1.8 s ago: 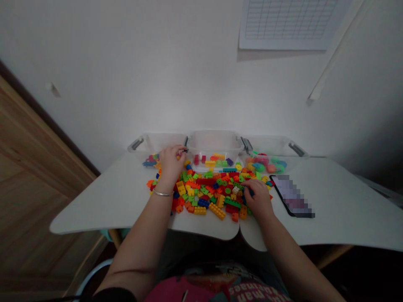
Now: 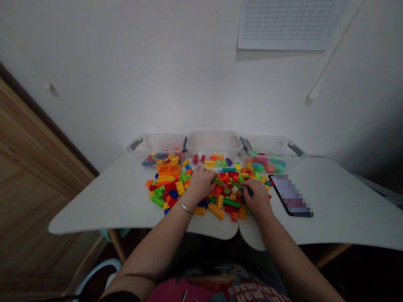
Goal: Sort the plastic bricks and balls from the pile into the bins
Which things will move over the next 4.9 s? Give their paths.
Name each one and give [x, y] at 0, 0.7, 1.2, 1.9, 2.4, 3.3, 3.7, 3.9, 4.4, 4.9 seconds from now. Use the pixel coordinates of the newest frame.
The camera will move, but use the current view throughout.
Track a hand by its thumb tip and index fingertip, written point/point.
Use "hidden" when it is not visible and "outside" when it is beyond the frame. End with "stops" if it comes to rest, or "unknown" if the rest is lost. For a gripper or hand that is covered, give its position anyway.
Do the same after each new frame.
small lime green brick: [215, 178] [164, 142] [162, 148] hidden hidden hidden hidden hidden hidden hidden
small lime green brick: hidden hidden hidden hidden hidden hidden hidden [204, 159] [165, 145] hidden
left hand: [214, 182]/[216, 177] [166, 147]/[164, 140] [164, 150]/[162, 146] [172, 152]/[165, 139] [219, 185]/[224, 182] [219, 183]/[221, 182] [218, 178]/[218, 177] [202, 160]/[202, 158] [165, 145]/[163, 143] [168, 149]/[168, 147]

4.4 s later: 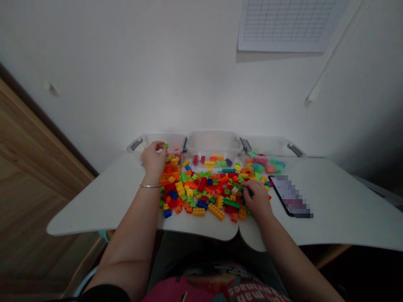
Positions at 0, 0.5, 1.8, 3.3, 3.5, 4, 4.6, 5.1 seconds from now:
small lime green brick: hidden hidden hidden [181, 149] [162, 140] [171, 147] hidden hidden
left hand: [165, 146]/[163, 143] [169, 150]/[168, 147] [220, 195]/[218, 191] [182, 153]/[180, 145] [163, 142]/[161, 138] [172, 148]/[171, 149] [175, 150]/[168, 139] [222, 190]/[224, 186]

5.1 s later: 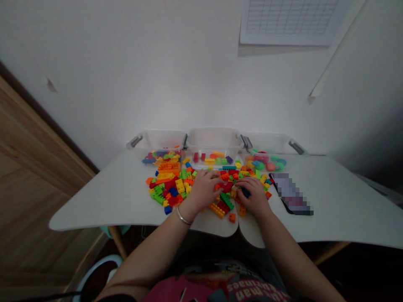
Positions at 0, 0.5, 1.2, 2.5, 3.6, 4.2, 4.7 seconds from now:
left hand: [222, 188]/[224, 184] [230, 196]/[229, 192] [230, 193]/[228, 192] [166, 146]/[164, 147] [221, 173]/[225, 163] [229, 180]/[231, 180] [229, 179]/[229, 178]

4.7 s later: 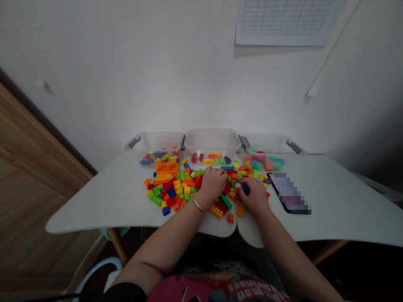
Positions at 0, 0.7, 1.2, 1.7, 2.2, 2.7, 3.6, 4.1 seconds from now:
small lime green brick: hidden hidden [200, 153] [163, 144] hidden hidden hidden hidden
left hand: [227, 180]/[227, 178] [226, 182]/[226, 178] [200, 155]/[197, 148] [164, 147]/[162, 144] [165, 148]/[165, 144] [185, 185]/[184, 175] [213, 200]/[212, 182] [216, 199]/[213, 184]

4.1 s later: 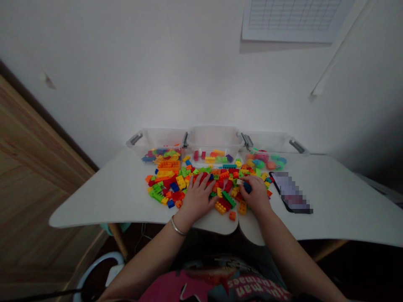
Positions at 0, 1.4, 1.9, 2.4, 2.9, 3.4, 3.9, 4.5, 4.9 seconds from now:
red brick: hidden hidden hidden hidden [233, 170] [233, 172] [234, 171] [240, 155] [230, 134]
right hand: [241, 184]/[240, 180] [230, 141]/[230, 141] [233, 144]/[231, 141] [234, 174]/[234, 167] [230, 172]/[236, 166] [229, 172]/[235, 169] [232, 172]/[233, 173] [244, 161]/[242, 163] [233, 138]/[236, 132]

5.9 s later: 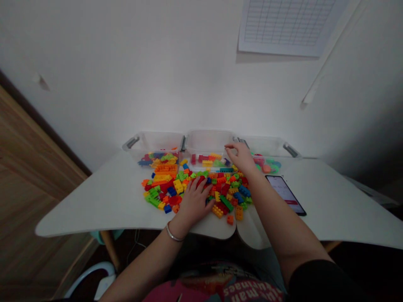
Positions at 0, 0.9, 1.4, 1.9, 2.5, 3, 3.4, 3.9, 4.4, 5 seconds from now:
long teal brick: [227, 170] [227, 170] [227, 170] [225, 169] [236, 150] [219, 143] [222, 155] [212, 161] stops
right hand: [228, 149]/[225, 148] [232, 173]/[231, 168] [231, 173]/[231, 169] [231, 172]/[230, 172] [240, 157]/[238, 158] [226, 145]/[225, 143] [225, 147]/[222, 147] [227, 167]/[223, 165] [225, 173]/[215, 171] [224, 171]/[222, 171]

